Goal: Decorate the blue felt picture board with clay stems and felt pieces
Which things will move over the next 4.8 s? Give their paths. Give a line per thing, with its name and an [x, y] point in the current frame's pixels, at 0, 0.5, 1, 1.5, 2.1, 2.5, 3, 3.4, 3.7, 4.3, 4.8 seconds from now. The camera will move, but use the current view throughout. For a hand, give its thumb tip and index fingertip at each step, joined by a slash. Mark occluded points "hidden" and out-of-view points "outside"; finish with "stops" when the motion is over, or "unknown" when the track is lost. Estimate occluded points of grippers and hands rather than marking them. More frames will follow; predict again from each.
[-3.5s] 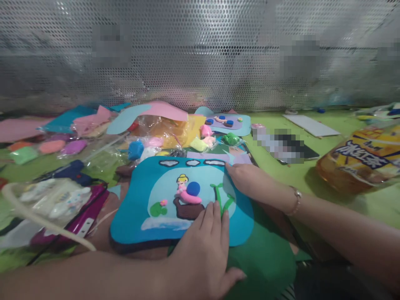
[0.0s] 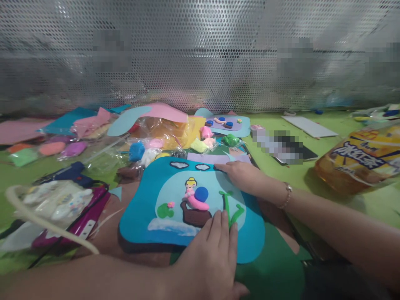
blue felt picture board: [192, 206] [192, 206] [192, 206] [190, 201] [187, 195] stops
left hand: [248, 289]/[236, 227] [248, 285]/[237, 226] [247, 287]/[235, 227] [248, 277]/[232, 219] [243, 256]/[228, 207] [258, 287]/[251, 238] [242, 215]/[236, 220] [241, 211]/[234, 224] [237, 210]/[238, 226] [242, 220]/[235, 244] [239, 240]/[252, 244]
right hand: [229, 171]/[215, 165] [228, 172]/[214, 166] [231, 173]/[217, 166] [229, 164]/[221, 164] [227, 172]/[217, 174] [225, 176]/[223, 175] [237, 204]/[227, 210] [235, 211]/[223, 212] [233, 213]/[219, 211] [239, 237]/[218, 231] [230, 200]/[221, 199]

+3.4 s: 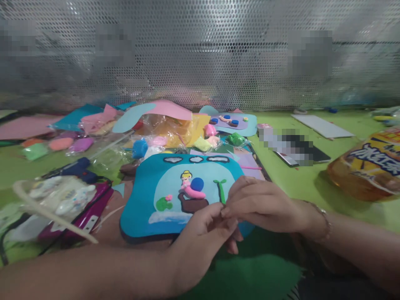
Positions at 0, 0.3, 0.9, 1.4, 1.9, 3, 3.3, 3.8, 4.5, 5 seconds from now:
left hand: [245, 217]/[237, 229] [240, 215]/[240, 231] [245, 227]/[237, 250] [241, 247]/[255, 251] [254, 295]/[257, 247] outside/[259, 252] outside/[259, 252] outside/[258, 249] outside/[257, 249] [253, 297]/[251, 238]
right hand: [238, 216]/[225, 217] [236, 218]/[220, 215] [241, 243]/[219, 236] [233, 204]/[224, 202] [223, 190]/[223, 186] [227, 181]/[230, 182] [225, 187]/[229, 185] [225, 189]/[224, 186] [225, 191]/[230, 189] [224, 192]/[222, 188]

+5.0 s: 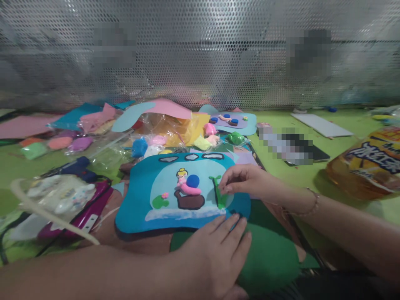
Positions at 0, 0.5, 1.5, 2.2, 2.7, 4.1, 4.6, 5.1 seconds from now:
left hand: [252, 293]/[250, 236] [251, 296]/[250, 236] [247, 289]/[249, 237] stops
right hand: [223, 191]/[222, 187] [223, 199]/[223, 204] [226, 201]/[219, 207] [232, 201]/[220, 209] [232, 205]/[216, 212] [227, 192]/[214, 196] [226, 190]/[214, 193] [225, 188]/[213, 189]

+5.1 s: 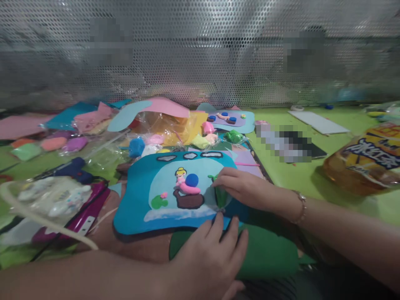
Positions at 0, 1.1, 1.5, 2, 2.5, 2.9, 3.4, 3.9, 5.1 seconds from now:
right hand: [224, 186]/[213, 188] [224, 185]/[212, 187] [225, 185]/[209, 186] [223, 180]/[210, 181] [223, 183]/[210, 186] [224, 181]/[212, 183] [225, 174]/[221, 175] [219, 176]/[225, 182] [221, 181]/[219, 176]

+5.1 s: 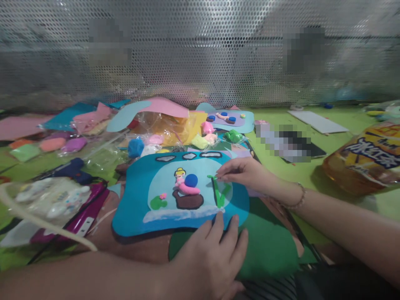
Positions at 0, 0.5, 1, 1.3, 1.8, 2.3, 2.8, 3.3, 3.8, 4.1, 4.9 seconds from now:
right hand: [221, 181]/[218, 176] [220, 178]/[218, 176] [222, 191]/[215, 190] [224, 192]/[215, 197] [228, 191]/[213, 199] [221, 180]/[214, 184] [219, 179]/[234, 190] [221, 179]/[221, 175] [224, 179]/[218, 172] [224, 167]/[216, 174] [223, 174]/[219, 170]

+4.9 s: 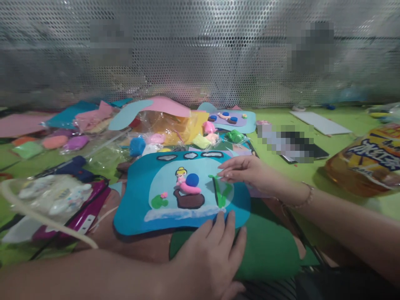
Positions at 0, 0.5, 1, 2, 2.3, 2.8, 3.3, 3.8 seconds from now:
blue felt picture board: [183, 191] [184, 191] [182, 191] [195, 188] [194, 186] stops
left hand: [248, 287]/[245, 231] [243, 276]/[243, 233] [244, 277]/[241, 232] [241, 283]/[232, 231] [244, 284]/[231, 225] [245, 284]/[234, 222] stops
right hand: [224, 174]/[220, 170] [224, 176]/[221, 172] [226, 179]/[222, 171] [226, 175]/[224, 166] [225, 167]/[223, 172] [224, 185]/[223, 183] [224, 186]/[221, 186] [225, 186]/[223, 182]

